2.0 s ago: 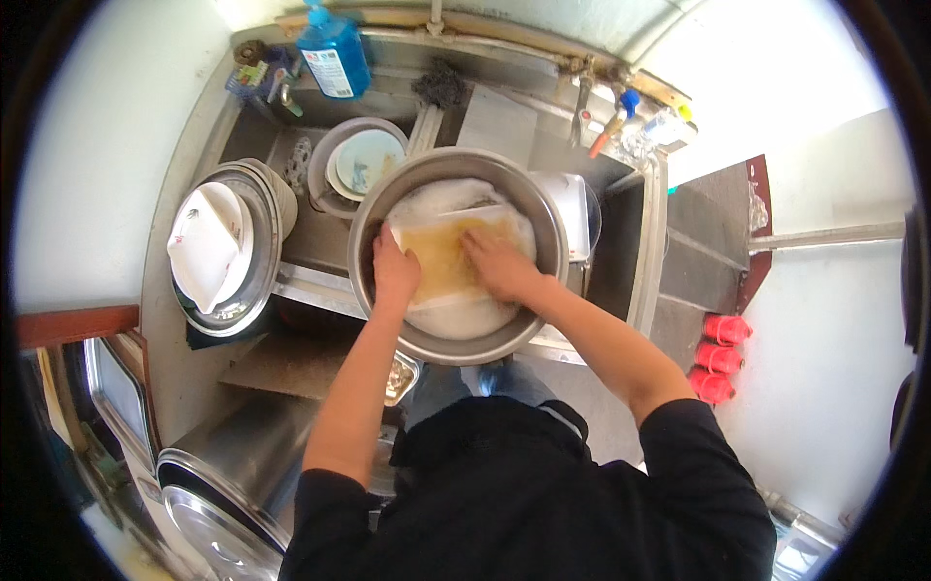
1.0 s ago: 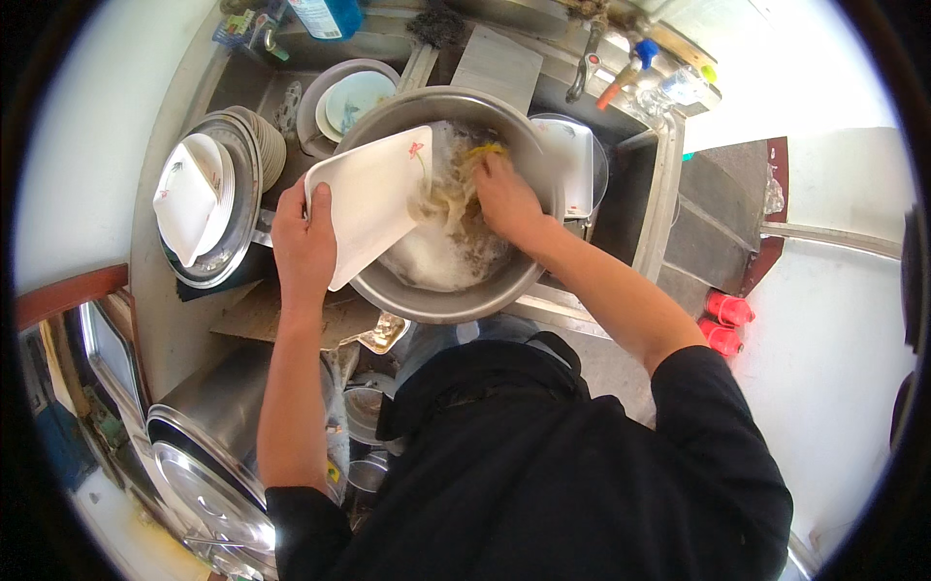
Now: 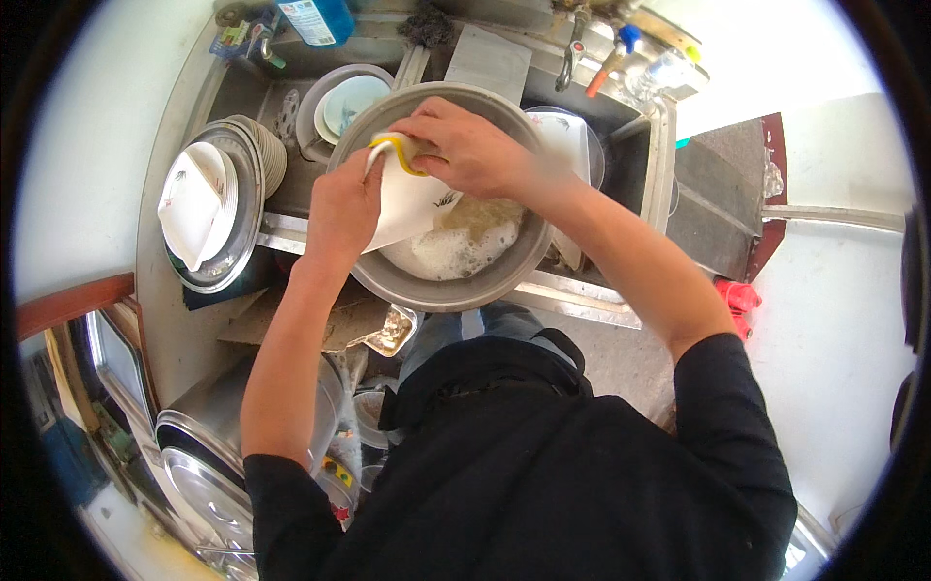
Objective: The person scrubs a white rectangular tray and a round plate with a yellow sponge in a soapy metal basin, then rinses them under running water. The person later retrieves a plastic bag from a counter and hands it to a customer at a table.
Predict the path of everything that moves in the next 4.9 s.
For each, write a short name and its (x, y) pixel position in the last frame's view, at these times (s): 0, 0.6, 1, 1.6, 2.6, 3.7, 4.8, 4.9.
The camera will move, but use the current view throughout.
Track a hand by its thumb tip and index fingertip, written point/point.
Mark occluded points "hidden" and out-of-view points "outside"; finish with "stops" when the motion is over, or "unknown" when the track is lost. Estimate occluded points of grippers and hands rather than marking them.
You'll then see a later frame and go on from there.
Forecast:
white rectangular tray with flower print: (407, 203) (337, 142) (348, 115) (386, 96) (368, 175) (390, 164) (408, 220) (396, 205)
yellow-edged sponge: (397, 151) (469, 94) (461, 122) (458, 140) (461, 179) (433, 172) (380, 145) (403, 157)
left hand: (381, 158)/(380, 151) (235, 123)/(242, 129) (238, 119)/(259, 118) (331, 83)/(342, 101) (312, 183)/(322, 173) (338, 166)/(343, 147) (393, 178)/(389, 163) (380, 181)/(376, 167)
right hand: (414, 162)/(399, 135) (417, 72)/(411, 77) (443, 68)/(430, 79) (423, 109)/(426, 116) (479, 201)/(475, 180) (428, 171)/(430, 161) (394, 137)/(386, 131) (405, 141)/(397, 142)

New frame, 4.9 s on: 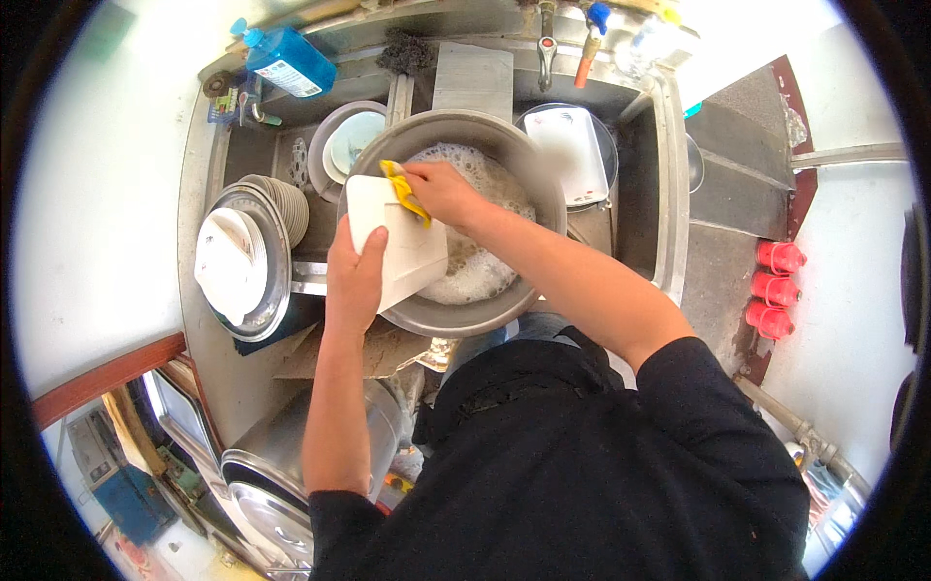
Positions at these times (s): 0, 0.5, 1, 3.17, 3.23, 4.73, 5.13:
white rectangular tray with flower print: (402, 244) (389, 219) (383, 235) (615, 157) (606, 158) (543, 146) (543, 146)
yellow-edged sponge: (406, 192) (368, 259) (446, 206) (653, 201) (640, 199) hidden (591, 90)
white rectangular tray with flower print: (224, 269) (224, 269) (224, 269) (224, 269) (224, 269) (227, 274) (214, 297)
left hand: (381, 226)/(377, 212) (347, 206)/(352, 199) (334, 214)/(341, 207) (595, 280)/(614, 253) (557, 283)/(572, 252) (242, 315)/(248, 323) (216, 338)/(220, 332)
right hand: (404, 177)/(398, 179) (374, 269)/(367, 233) (444, 199)/(444, 185) (638, 173)/(635, 180) (627, 174)/(629, 177) (620, 30)/(618, 29) (570, 51)/(578, 45)

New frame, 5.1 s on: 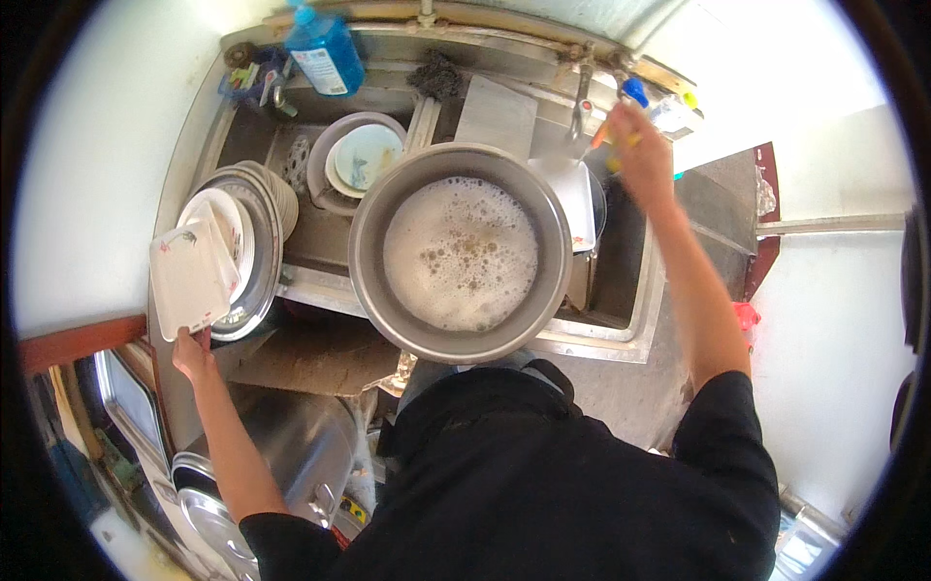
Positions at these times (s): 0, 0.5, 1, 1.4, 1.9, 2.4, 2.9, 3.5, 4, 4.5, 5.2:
yellow-edged sponge: (618, 157) (472, 229) (422, 197) (438, 216) (465, 197) (391, 204) (439, 180) (424, 224) (478, 218) (430, 248) (491, 224)
white rectangular tray with flower print: (191, 279) (313, 250) (425, 261) (437, 270) (370, 243) (416, 262) (334, 199) (404, 141) (408, 160) (386, 135) (389, 246)
left hand: (183, 324)/(187, 319) (234, 270)/(230, 265) (397, 229)/(397, 215) (407, 229)/(403, 220) (293, 229)/(294, 229) (366, 215)/(361, 208) (249, 198)/(248, 192) (340, 180)/(342, 164) (367, 172)/(367, 173) (351, 174)/(356, 165) (343, 253)/(341, 225)
right hand: (611, 119)/(615, 114) (483, 260)/(477, 230) (442, 213)/(429, 190) (436, 221)/(425, 204) (460, 196)/(452, 187) (379, 203)/(370, 181) (443, 159)/(426, 169) (433, 203)/(412, 201) (475, 207)/(464, 210) (429, 235)/(411, 232) (484, 273)/(485, 240)

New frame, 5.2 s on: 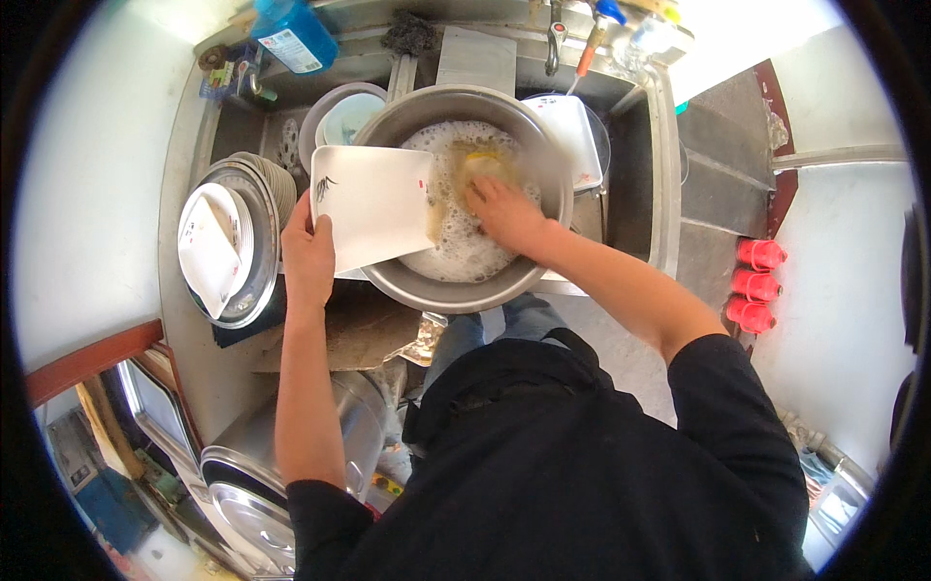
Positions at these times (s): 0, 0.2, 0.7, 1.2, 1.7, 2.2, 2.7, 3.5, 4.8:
yellow-edged sponge: (480, 168) (458, 190) (396, 189) (430, 191) (447, 172) (401, 162) (411, 207) (387, 178) (447, 131)
white rectangular tray with flower print: (372, 203) (383, 204) (385, 203) (386, 189) (380, 191) (380, 193) (374, 188) (373, 189) (338, 129)
left hand: (325, 216)/(322, 191) (338, 209)/(331, 184) (332, 196)/(346, 196) (333, 180)/(339, 172) (323, 181)/(324, 166) (327, 176)/(330, 162) (311, 175)/(324, 162) (333, 182)/(333, 167) (259, 169)/(270, 165)
right hand: (482, 220)/(477, 186) (450, 178)/(457, 171) (399, 186)/(399, 170) (447, 193)/(447, 186) (448, 195)/(454, 189) (394, 165)/(398, 148) (415, 212)/(410, 203) (380, 176)/(379, 159) (440, 105)/(427, 106)

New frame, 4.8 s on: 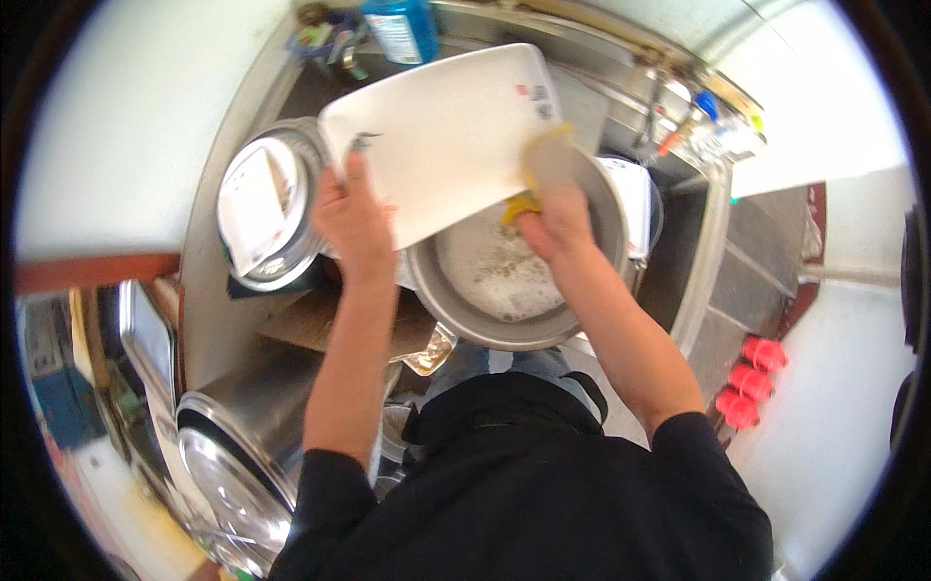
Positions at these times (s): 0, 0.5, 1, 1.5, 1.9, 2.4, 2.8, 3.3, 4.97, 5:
yellow-edged sponge: (538, 177) (560, 210) (527, 234) (547, 185) (444, 196) (468, 193) (517, 215) (431, 178) (542, 205) (553, 198)
white rectangular tray with flower print: (441, 141) (558, 103) (451, 223) (443, 235) (456, 247) (452, 233) (429, 236) (451, 231) (461, 205) (462, 205)
left hand: (353, 153)/(362, 151) (478, 177)/(497, 177) (410, 204)/(423, 189) (403, 223)/(408, 205) (457, 223)/(455, 192) (446, 235)/(447, 207) (386, 230)/(397, 207) (403, 160)/(444, 170) (430, 179)/(434, 167) (431, 180)/(433, 168)
right hand: (542, 152)/(525, 145) (554, 194)/(543, 188) (558, 246)/(534, 216) (540, 223)/(549, 201) (458, 184)/(454, 165) (483, 191)/(477, 171) (531, 214)/(535, 199) (441, 185)/(436, 166) (539, 228)/(541, 213) (544, 224)/(547, 208)

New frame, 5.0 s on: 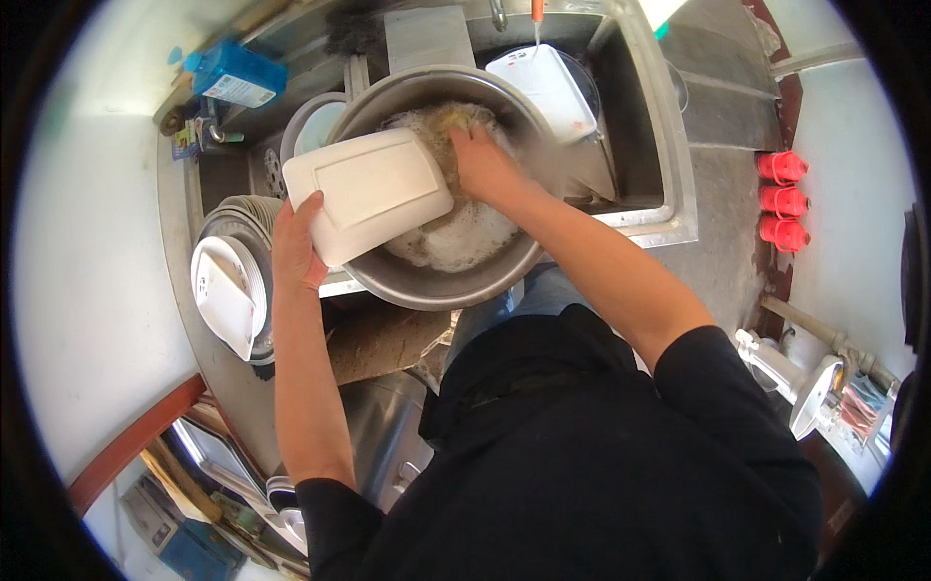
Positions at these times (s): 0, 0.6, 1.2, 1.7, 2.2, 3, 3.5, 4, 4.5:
yellow-edged sponge: (460, 128) (459, 165) (459, 165) (459, 165) (459, 165) (474, 167) (331, 169) (371, 170) (375, 87)
white rectangular tray with flower print: (370, 192) (331, 208) (619, 92) (537, 101) (522, 77) stops
white rectangular tray with flower print: (223, 302) (223, 302) (223, 302) (223, 302) (228, 305) (315, 222) (372, 219) (374, 210) (304, 194)
left hand: (319, 193)/(322, 179) (300, 247)/(288, 221) (554, 209)/(560, 159) (263, 326)/(270, 317) (260, 328)/(262, 324) (289, 266)/(288, 250) (356, 220)/(349, 202) (357, 201)/(352, 196) (218, 238)/(247, 239)
right hand: (463, 157)/(458, 140) (434, 169)/(442, 164) (666, 102)/(648, 96) (588, 96)/(584, 97) (551, 86)/(538, 72) (451, 136)/(475, 135) (372, 158)/(353, 138) (402, 155)/(364, 154) (371, 88)/(372, 99)

